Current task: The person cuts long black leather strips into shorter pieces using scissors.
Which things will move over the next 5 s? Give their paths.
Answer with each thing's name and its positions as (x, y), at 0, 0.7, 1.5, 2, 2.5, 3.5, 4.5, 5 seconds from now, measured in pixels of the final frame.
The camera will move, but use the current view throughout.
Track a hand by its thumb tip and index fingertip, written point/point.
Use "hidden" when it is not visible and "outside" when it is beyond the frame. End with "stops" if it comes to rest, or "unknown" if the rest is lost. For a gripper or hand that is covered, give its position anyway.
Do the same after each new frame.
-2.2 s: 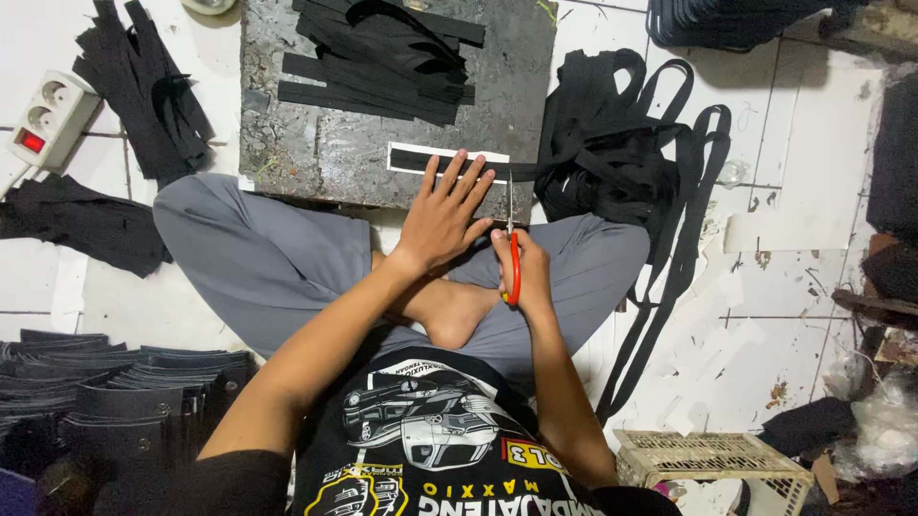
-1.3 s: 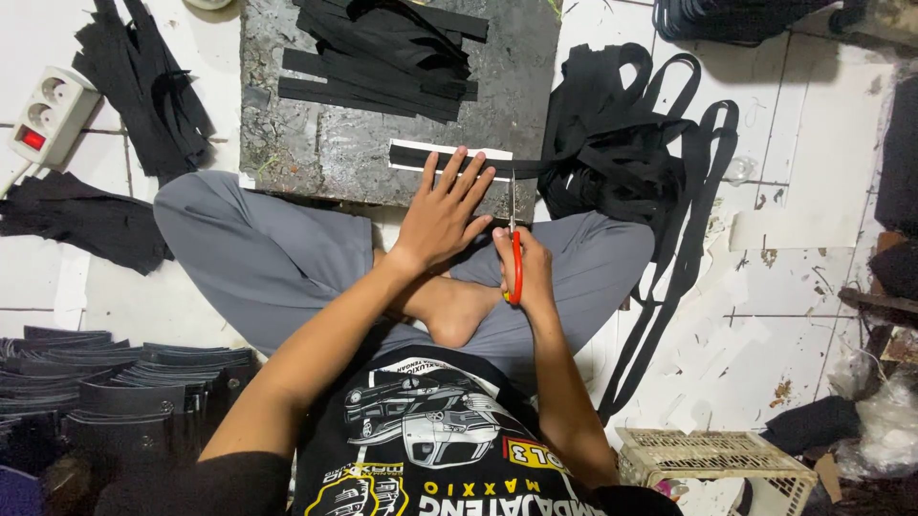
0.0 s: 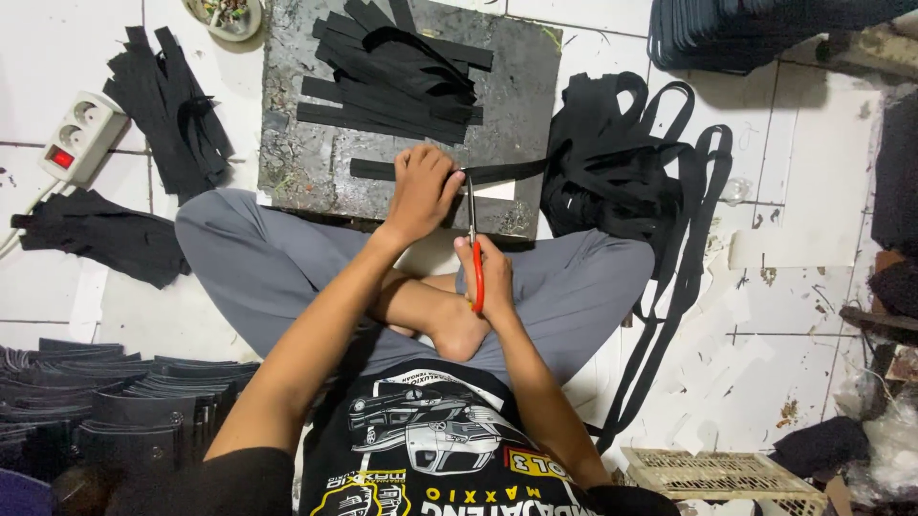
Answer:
red and yellow scissors: (475, 247) (475, 243) (476, 240) (503, 245) (532, 246) (503, 254) (550, 241) (544, 255)
long black leather strip: (509, 172) (509, 170) (510, 165) (522, 144) (540, 143) (523, 182) (553, 175) (556, 186)
short black leather piece: hidden hidden hidden (362, 135) (389, 137) stops
left hand: (461, 177)/(454, 170) (460, 180)/(453, 177) (461, 180)/(454, 176) (437, 151)/(436, 133) (521, 205)/(522, 157) (493, 221)/(499, 182) (501, 210)/(504, 162) (520, 236)/(525, 187)
right hand: (459, 239)/(463, 255) (460, 232)/(470, 253) (462, 230)/(472, 252) (485, 238)/(485, 247) (528, 230)/(512, 244) (503, 236)/(486, 250) (538, 230)/(536, 256) (533, 234)/(528, 260)

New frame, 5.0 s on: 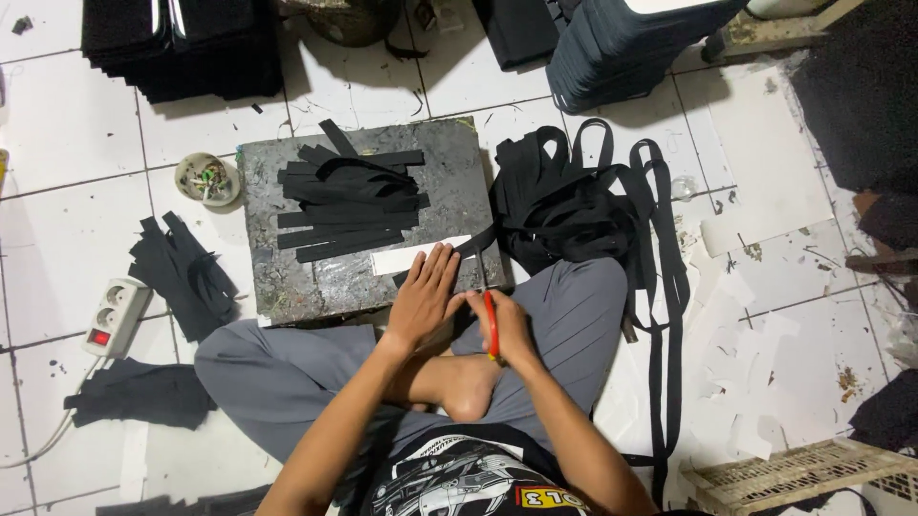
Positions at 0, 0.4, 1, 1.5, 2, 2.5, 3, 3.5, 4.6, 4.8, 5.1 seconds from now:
red and yellow scissors: (489, 305) (512, 302) (482, 299) (489, 303) (493, 302) (491, 302) (481, 301) (445, 313) (465, 315) (485, 314) (487, 307)
left hand: (463, 294)/(453, 252) (445, 295)/(433, 256) (463, 292)/(448, 252) (457, 294)/(446, 254) (457, 295)/(441, 252) (457, 295)/(441, 252) (455, 294)/(440, 250) (414, 254)/(408, 249) (394, 233)/(384, 227) (403, 241)/(397, 219) (448, 278)/(442, 246)
right hand: (471, 289)/(478, 314) (494, 292)/(498, 315) (465, 291)/(469, 307) (469, 294)/(475, 305) (473, 293)/(478, 308) (471, 294)/(473, 304) (463, 294)/(471, 312) (430, 310)/(442, 324) (447, 309)/(455, 329) (465, 307)/(473, 326) (470, 298)/(475, 319)

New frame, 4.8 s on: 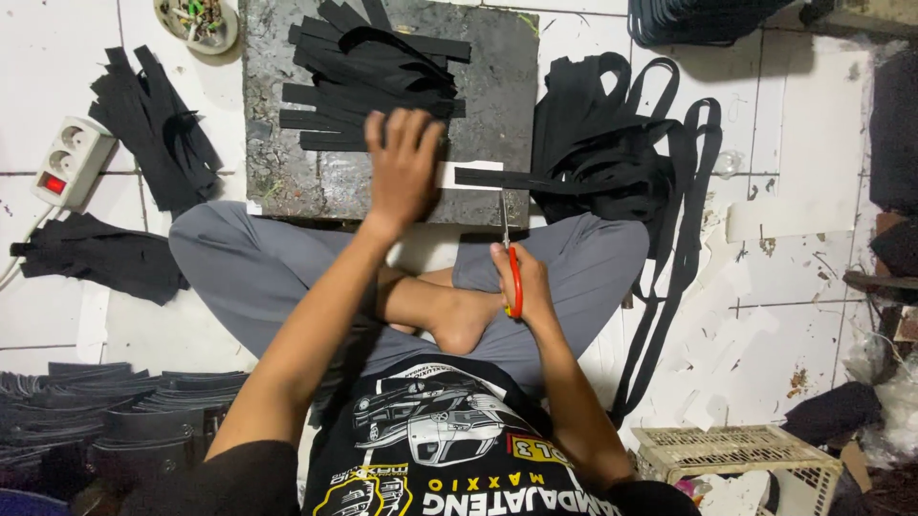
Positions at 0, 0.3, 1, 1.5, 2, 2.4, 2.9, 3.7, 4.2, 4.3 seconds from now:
red and yellow scissors: (512, 257) (516, 249) (513, 246) (513, 247) (514, 246) (514, 247) (516, 245) (466, 240) stops
long black leather strip: (514, 181) (518, 174) (516, 181) (513, 183) (514, 181) (515, 182) (516, 181) (503, 163) (510, 156) (510, 156)
left hand: (440, 156)/(440, 129) (480, 210)/(481, 172) (456, 218)/(445, 173) (476, 221)/(470, 173) (474, 220)/(467, 173) (472, 219)/(465, 174) (472, 219)/(465, 173) (440, 178)/(439, 177) stops
right hand: (493, 245)/(495, 266) (502, 237)/(499, 259) (496, 235)/(498, 256) (496, 235)/(498, 258) (497, 235)/(497, 255) (497, 235)/(497, 255) (499, 234)/(503, 255) (447, 235)/(455, 256) (452, 233)/(465, 254) (453, 236)/(468, 257)

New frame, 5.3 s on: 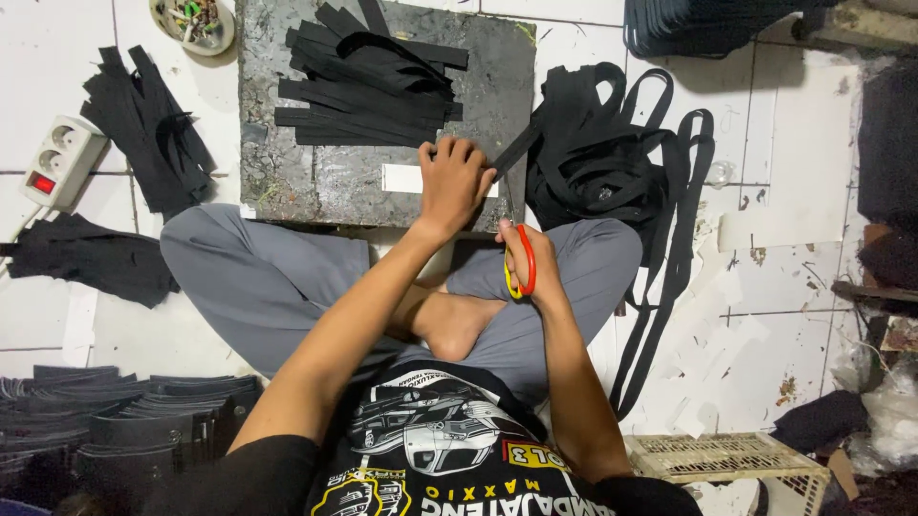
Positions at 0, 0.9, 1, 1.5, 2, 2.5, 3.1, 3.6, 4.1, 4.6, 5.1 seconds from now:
red and yellow scissors: (516, 247) (458, 265) (447, 267) (507, 246) (524, 245) (511, 246) (507, 245) (506, 245) (507, 247) (508, 248) (466, 255)
long black leather strip: (515, 152) (487, 172) (479, 173) (456, 190) (472, 174) (492, 185) (507, 184) (507, 184) (510, 185) (509, 183) (491, 186)
left hand: (493, 174)/(483, 160) (440, 182)/(433, 169) (430, 187)/(422, 186) (396, 191)/(388, 190) (409, 191)/(397, 157) (469, 228)/(467, 182) (475, 229)/(469, 182) (475, 229)/(467, 179) (474, 230)/(467, 179) (474, 230)/(466, 179) (438, 197)/(427, 162)
right hand: (506, 222)/(500, 245) (453, 252)/(442, 267) (444, 255)/(427, 269) (506, 226)/(486, 237) (521, 225)/(505, 239) (494, 233)/(489, 250) (488, 235)/(488, 256) (488, 236)/(488, 256) (489, 235)/(488, 256) (490, 236)/(490, 255) (452, 245)/(459, 256)

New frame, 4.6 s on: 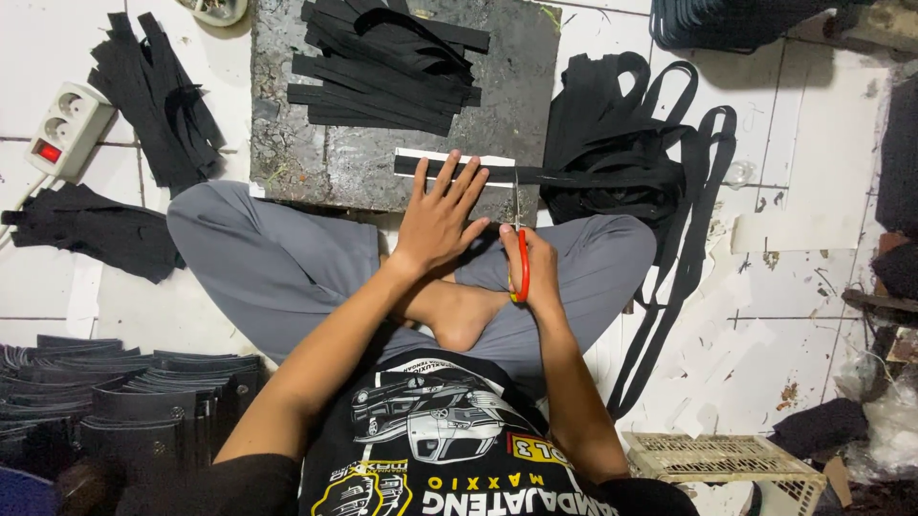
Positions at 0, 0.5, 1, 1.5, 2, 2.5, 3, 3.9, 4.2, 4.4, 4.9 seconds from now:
red and yellow scissors: (521, 241) (477, 246) (459, 235) (477, 244) (524, 246) stops
long black leather strip: (526, 175) (508, 177) (500, 171) (512, 168) (516, 168) (505, 175) (503, 166) (514, 175) stops
short black leather piece: hidden hidden hidden (349, 154) (371, 126) stops
left hand: (487, 221)/(483, 168) (452, 184)/(443, 148) (440, 172)/(433, 166) (430, 154)/(426, 143) (491, 215)/(491, 172) (453, 209)/(456, 170) (441, 207)/(437, 168) (484, 218)/(484, 167) stops
right hand: (503, 227)/(501, 247) (463, 235)/(470, 246) (443, 225)/(452, 251) (459, 235)/(464, 248) (512, 227)/(503, 247) (505, 228)/(498, 246) (503, 229)/(501, 251) (507, 230)/(507, 255) (506, 233)/(507, 260) (505, 232)/(509, 260) (506, 230)/(505, 247)

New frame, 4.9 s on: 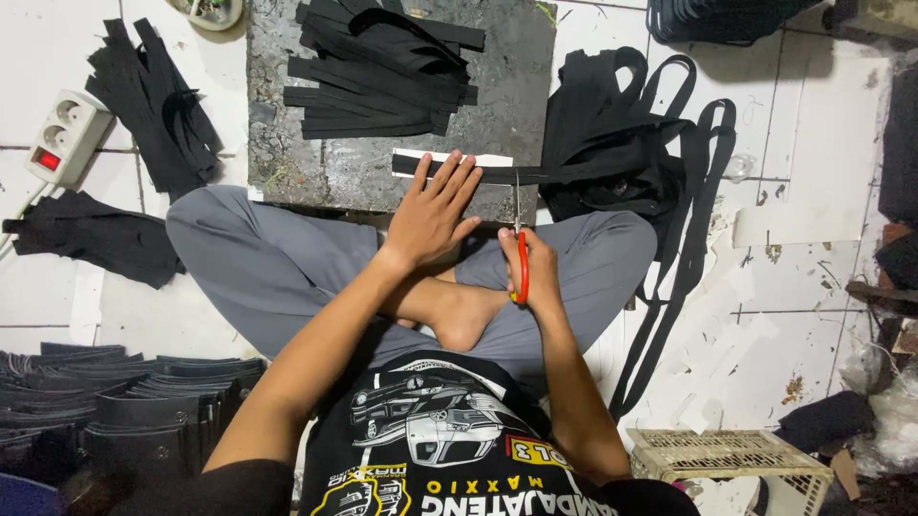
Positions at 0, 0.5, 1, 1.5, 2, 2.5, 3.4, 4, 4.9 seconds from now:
red and yellow scissors: (521, 241) (516, 241) (515, 241) (514, 242) (474, 243) (475, 238) (473, 242) (505, 231) (488, 166)
long black leather strip: (512, 175) (517, 175) (517, 176) (519, 173) (511, 164) (509, 169) (614, 157) (614, 157) (637, 144)
short black leather piece: hidden hidden hidden hidden hidden hidden (366, 145) (375, 120) (375, 120)
left hand: (479, 220)/(476, 167) (480, 221)/(486, 174) (481, 221)/(483, 170) (478, 210)/(476, 163) (451, 169)/(446, 165) (450, 175)/(443, 171) (444, 159)/(437, 151) (463, 159)/(463, 128) (477, 177)/(477, 158)
right hand: (502, 231)/(502, 247) (499, 229)/(500, 250) (498, 229)/(500, 255) (498, 229)/(504, 249) (457, 233)/(460, 247) (461, 227)/(463, 250) (459, 237)/(469, 254) (489, 221)/(511, 212) (596, 143)/(605, 127)

